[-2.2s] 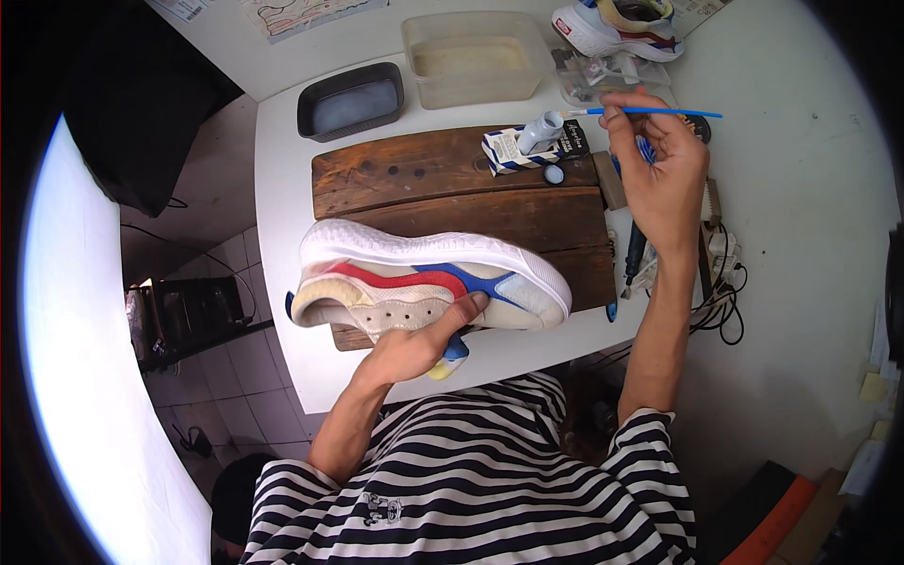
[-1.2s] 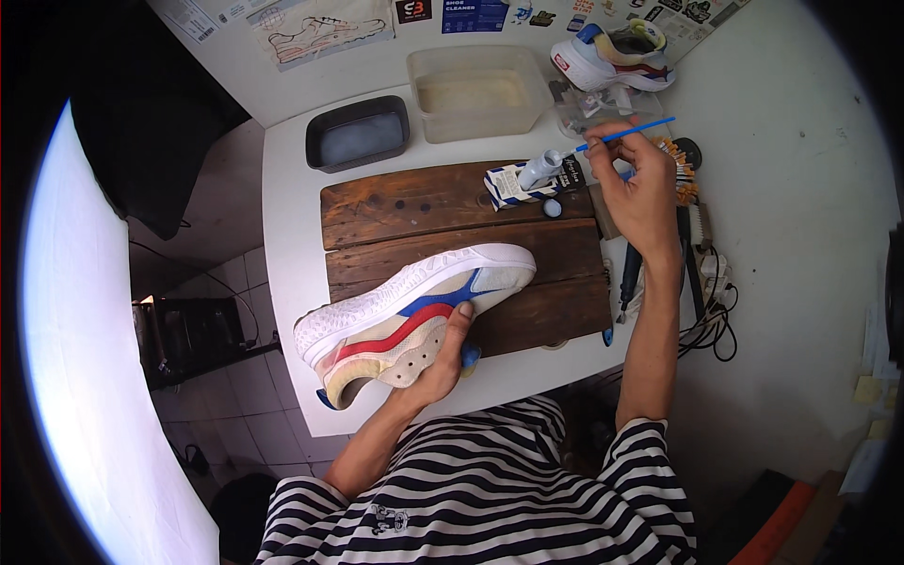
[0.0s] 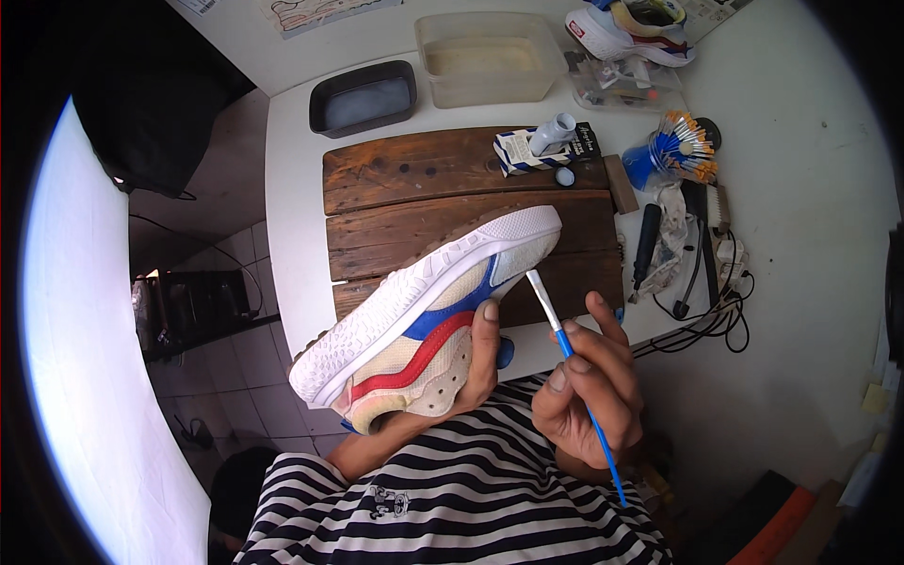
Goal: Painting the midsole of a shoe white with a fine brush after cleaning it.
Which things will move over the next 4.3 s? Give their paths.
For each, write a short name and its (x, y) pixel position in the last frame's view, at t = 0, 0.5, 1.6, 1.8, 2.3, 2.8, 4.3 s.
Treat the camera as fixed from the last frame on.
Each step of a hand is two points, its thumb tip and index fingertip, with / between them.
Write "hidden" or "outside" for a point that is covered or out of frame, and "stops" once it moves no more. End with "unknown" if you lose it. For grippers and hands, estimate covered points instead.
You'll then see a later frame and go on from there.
right hand: (564, 364)/(581, 354) (564, 367)/(578, 358) (561, 363)/(575, 354) (559, 364)/(572, 356) (540, 373)/(560, 363) (557, 367)/(570, 356) (550, 371)/(563, 361)

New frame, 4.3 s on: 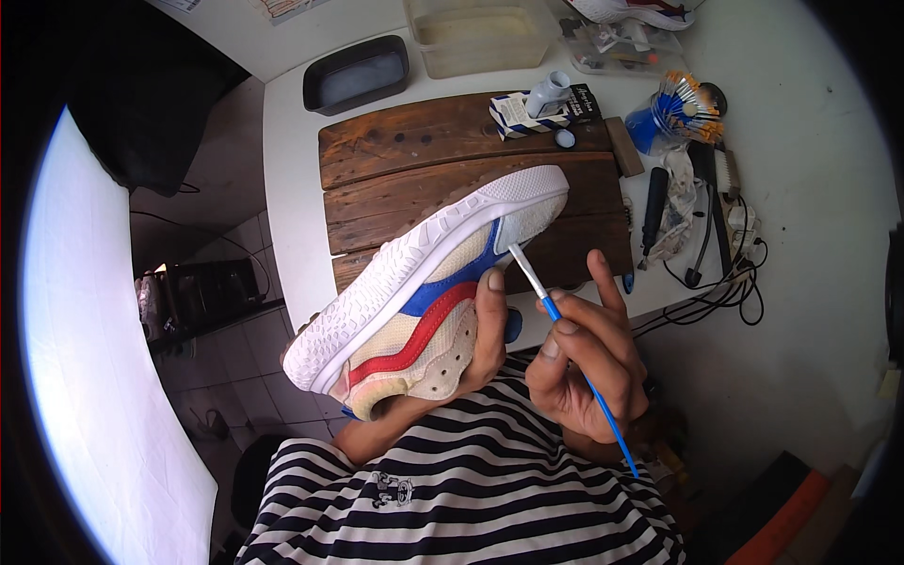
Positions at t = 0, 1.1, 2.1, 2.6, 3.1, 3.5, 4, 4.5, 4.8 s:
blue-handled paintbrush: (581, 359) (582, 359) (590, 355) (603, 353) (600, 352) (601, 356) (601, 348) (608, 345) (609, 347)
left hand: (501, 292)/(487, 247) (478, 296)/(489, 276) (485, 301)/(495, 276) stops
right hand: (554, 333)/(567, 321) (556, 334)/(572, 324) (565, 324)/(581, 311) (579, 321)/(596, 309) (575, 321)/(592, 310) (568, 320)/(584, 313) (578, 315)/(591, 304) (585, 316)/(599, 305) (588, 318)/(600, 307)

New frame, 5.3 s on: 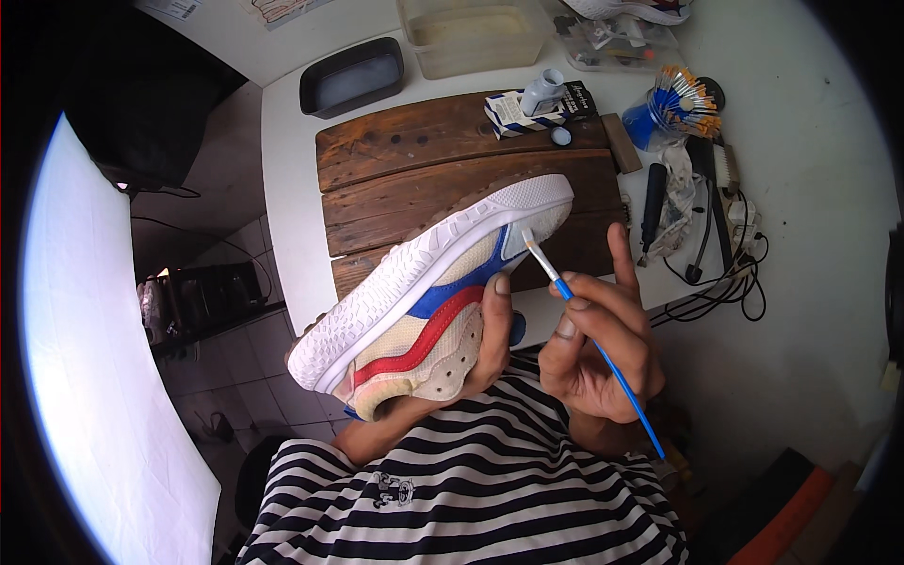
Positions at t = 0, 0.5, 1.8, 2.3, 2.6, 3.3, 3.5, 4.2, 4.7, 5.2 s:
sneaker with red and blue stripes: (427, 294) (423, 282) (428, 283) (423, 280) (427, 276) stops
blue-handled paintbrush: (599, 343) (574, 313) (569, 300) (675, 182) (635, 51) (603, 45) (610, 45) (630, 77) (648, 266) (586, 293)
left hand: (480, 307)/(500, 281) (490, 291)/(495, 254) (507, 272)/(500, 252) (505, 259)/(498, 250) (509, 257)/(504, 256) (514, 266)/(511, 251) (513, 266)/(510, 258) (512, 260)/(509, 255) (507, 262)/(500, 250) (505, 261)/(497, 239)
right hand: (571, 310)/(584, 298) (547, 282)/(552, 268) (542, 273)/(548, 258) (660, 185)/(661, 153) (607, 57)/(614, 62) (584, 54)/(593, 64) (590, 52)/(601, 61) (610, 84)/(610, 72) (619, 237)/(630, 224) (564, 261)/(573, 249)

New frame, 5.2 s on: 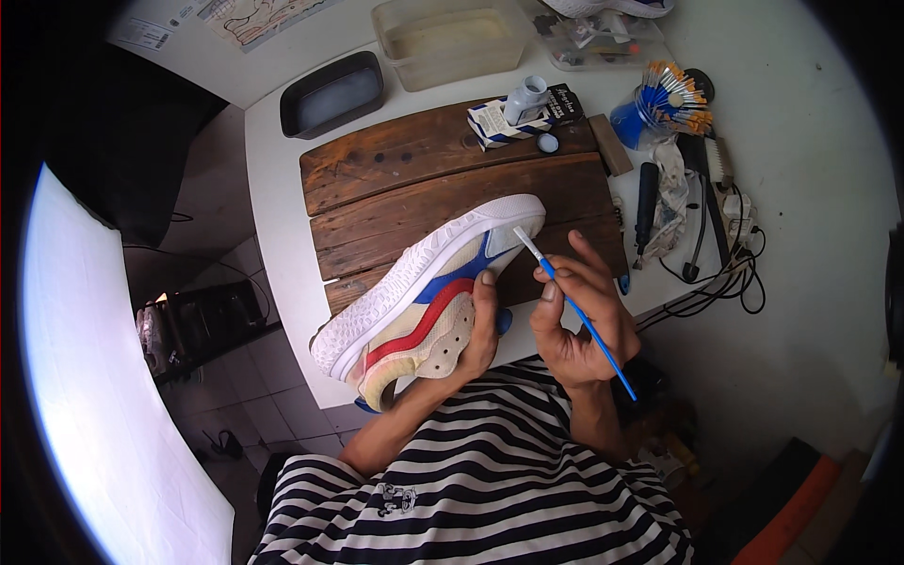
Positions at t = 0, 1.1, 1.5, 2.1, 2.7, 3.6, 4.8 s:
left hand: (496, 278)/(487, 255) (497, 301)/(497, 266) (504, 296)/(501, 271) (499, 302)/(497, 275) (503, 285)/(496, 254) (503, 285)/(500, 265) (508, 287)/(503, 267)
right hand: (555, 278)/(563, 267) (542, 276)/(552, 267) (539, 278)/(549, 270) (542, 287)/(550, 278) (549, 285)/(558, 277) (541, 291)/(542, 281) (550, 290)/(550, 281)

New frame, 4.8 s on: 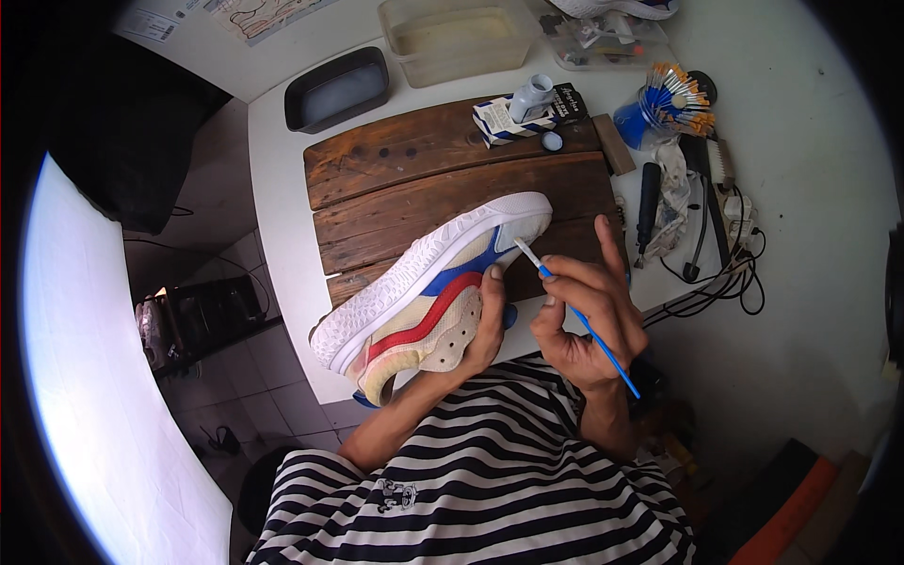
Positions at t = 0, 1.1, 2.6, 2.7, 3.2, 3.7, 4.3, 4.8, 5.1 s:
blue-handled paintbrush: (581, 315) (570, 316) (577, 299) (578, 298) (579, 307) (583, 312) (587, 303) (706, 189) (645, 66)
left hand: (509, 284)/(504, 265) (504, 273)/(502, 261) (510, 287)/(507, 263) (506, 279)/(504, 251) (510, 280)/(508, 264) (507, 287)/(503, 264) (507, 274)/(504, 269) (488, 254)/(486, 262) (498, 257)/(495, 267)
right hand: (552, 287)/(553, 278) (546, 291)/(548, 284) (553, 270)/(558, 265) (550, 274)/(557, 268) (553, 272)/(559, 270) (556, 276)/(562, 273) (557, 280)/(567, 274) (679, 178)/(685, 165) (623, 74)/(618, 64)

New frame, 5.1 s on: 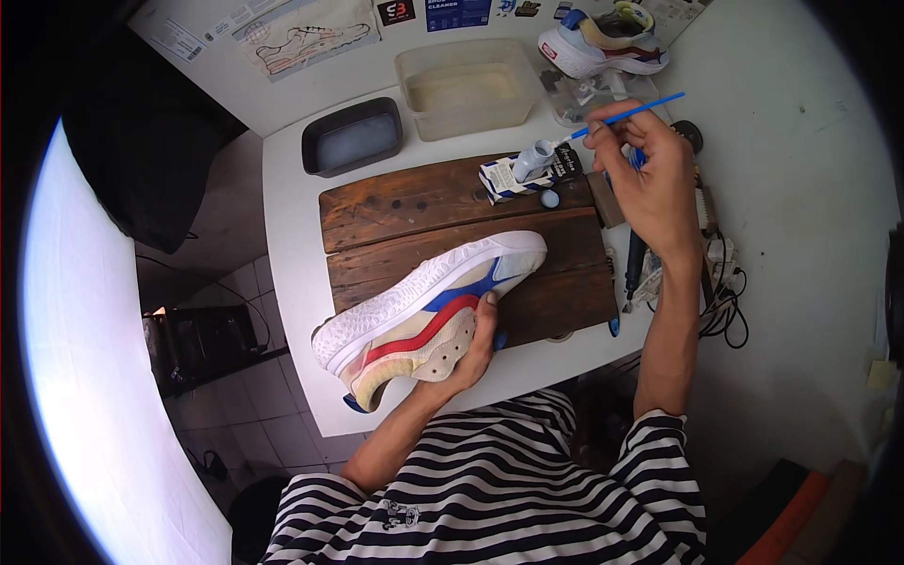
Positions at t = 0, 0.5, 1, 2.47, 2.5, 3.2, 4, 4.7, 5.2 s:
blue-handled paintbrush: (616, 119) (577, 113) (605, 109) (578, 320) (579, 321) (578, 318) (578, 315) (575, 320) (573, 330)
right hand: (598, 127)/(595, 119) (560, 131)/(561, 127) (587, 121)/(589, 114) (565, 304)/(564, 287) (564, 304)/(564, 286) (563, 302)/(562, 287) (563, 301)/(562, 288) (557, 306)/(559, 290) (552, 311)/(556, 298)

